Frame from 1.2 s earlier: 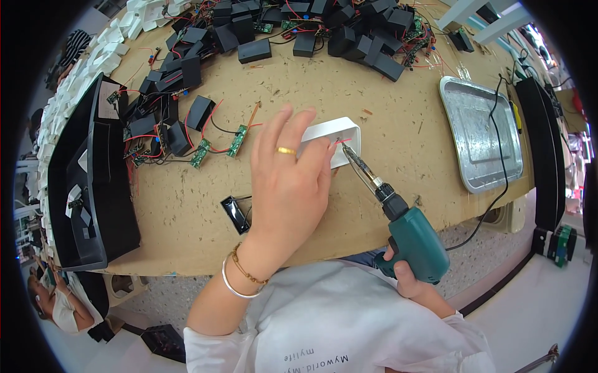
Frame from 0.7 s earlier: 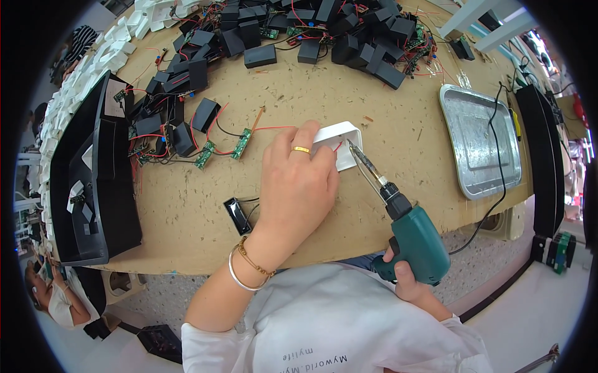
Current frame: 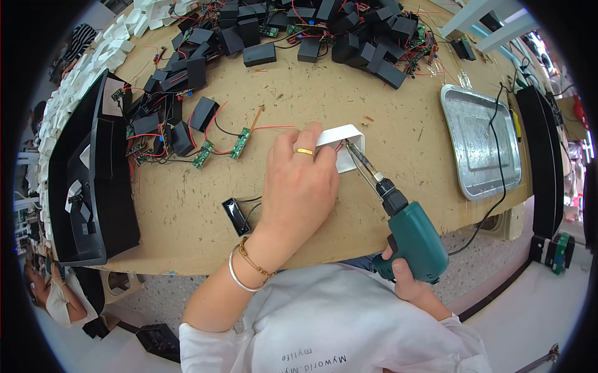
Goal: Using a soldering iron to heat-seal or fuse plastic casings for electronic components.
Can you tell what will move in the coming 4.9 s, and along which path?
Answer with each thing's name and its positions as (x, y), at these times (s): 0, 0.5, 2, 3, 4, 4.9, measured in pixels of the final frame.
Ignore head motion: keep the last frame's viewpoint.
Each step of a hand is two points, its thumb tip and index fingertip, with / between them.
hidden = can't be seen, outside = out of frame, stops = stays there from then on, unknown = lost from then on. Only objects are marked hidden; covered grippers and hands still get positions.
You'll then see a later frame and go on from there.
green soldering gun: (411, 232) (410, 230) (414, 232) (412, 231) (411, 231) (436, 238)
right hand: (386, 262)/(398, 228) (388, 258)/(395, 233) (388, 263)/(402, 228) (392, 260)/(394, 233) (396, 258)/(393, 234) (419, 269)/(405, 229)

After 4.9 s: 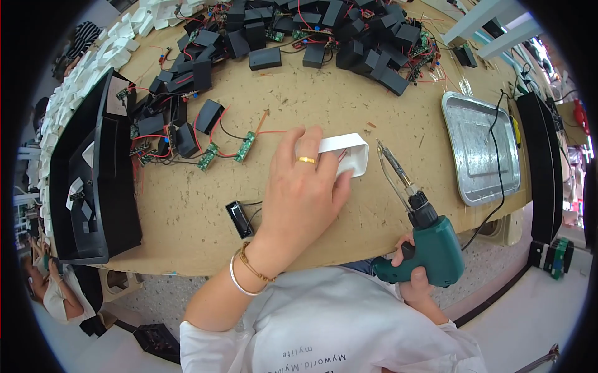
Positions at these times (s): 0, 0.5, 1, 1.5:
green soldering gun: (434, 242) (432, 233) (442, 191) (476, 197)
white plastic casing: (340, 155) (83, 123) hidden hidden
small black wired box: (239, 219) (134, 190) hidden hidden
left hand: (333, 173)/(324, 161) (97, 135)/(70, 136) (100, 87)/(88, 98) (119, 56)/(97, 68)
right hand: (416, 272)/(403, 234) (419, 262)/(407, 228) (451, 218)/(420, 203) (471, 247)/(453, 211)

